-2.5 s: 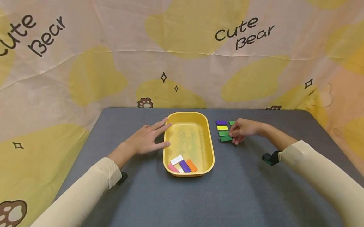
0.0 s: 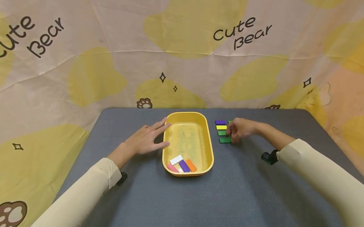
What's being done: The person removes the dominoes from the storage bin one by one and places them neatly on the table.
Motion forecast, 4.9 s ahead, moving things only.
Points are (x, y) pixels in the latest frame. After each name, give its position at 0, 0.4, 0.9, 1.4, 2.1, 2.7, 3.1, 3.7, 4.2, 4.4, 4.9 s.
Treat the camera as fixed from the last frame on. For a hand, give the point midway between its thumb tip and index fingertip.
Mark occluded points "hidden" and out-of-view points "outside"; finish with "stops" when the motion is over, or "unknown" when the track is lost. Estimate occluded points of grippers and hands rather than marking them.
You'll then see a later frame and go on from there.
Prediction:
orange domino: (191, 165) (191, 165) (191, 165) (191, 165) (191, 165) (201, 166) (199, 168) (197, 168) (196, 166) (194, 160) (200, 140)
right hand: (229, 138) (213, 124) (191, 140) (183, 152) (181, 157) (185, 163) (189, 166) (191, 171) (189, 166) (189, 159) (195, 141)

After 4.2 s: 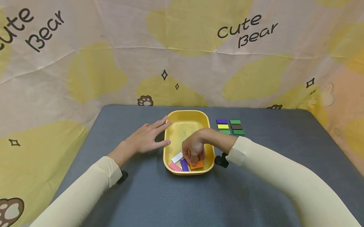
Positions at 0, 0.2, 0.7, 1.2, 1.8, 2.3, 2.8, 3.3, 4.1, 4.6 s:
orange domino: (197, 165) (196, 159) (202, 140) (222, 130) (242, 133) (249, 136) (249, 139) (245, 138) (242, 139) (241, 140)
right hand: (191, 166) (190, 158) (198, 140) (216, 129) (235, 129) (242, 132) (245, 134) (246, 135) (243, 137) (243, 138)

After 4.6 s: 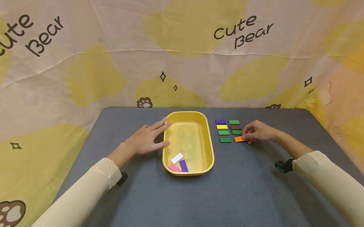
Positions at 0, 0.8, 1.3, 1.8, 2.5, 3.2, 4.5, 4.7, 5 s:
purple domino: (184, 166) (184, 166) (184, 166) (184, 166) (184, 166) (184, 166) (193, 170) stops
right hand: (241, 138) (243, 136) (225, 125) (200, 126) (182, 148) (178, 159) (185, 172) (185, 172) (185, 169)

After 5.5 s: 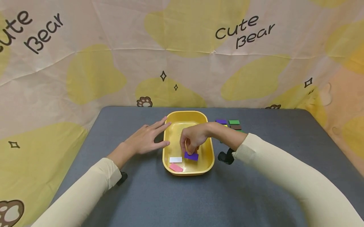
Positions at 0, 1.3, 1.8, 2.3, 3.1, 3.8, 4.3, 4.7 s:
purple domino: (192, 156) (219, 129) (227, 132) (231, 138) (229, 146) stops
right hand: (185, 155) (213, 126) (226, 128) (232, 136) (231, 145) (231, 146) (230, 140) (214, 127)

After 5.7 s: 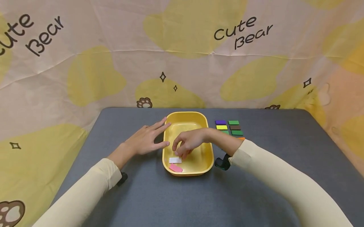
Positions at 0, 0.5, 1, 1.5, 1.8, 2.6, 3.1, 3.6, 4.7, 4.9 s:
pink domino: (176, 168) (176, 168) (176, 169) (178, 169) (178, 169) (183, 158) (196, 144) (214, 134) (241, 138) (242, 140)
right hand: (173, 154) (169, 161) (167, 165) (173, 171) (173, 171) (176, 159) (188, 144) (206, 134) (239, 134) (241, 137)

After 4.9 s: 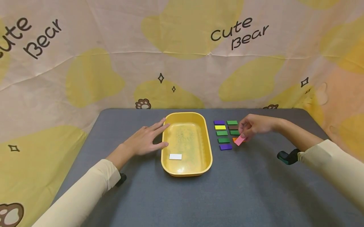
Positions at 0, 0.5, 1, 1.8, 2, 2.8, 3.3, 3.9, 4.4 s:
right hand: (239, 137) (241, 142) (242, 144) (243, 146) (244, 146) (243, 148) (241, 143) (205, 127) (186, 140)

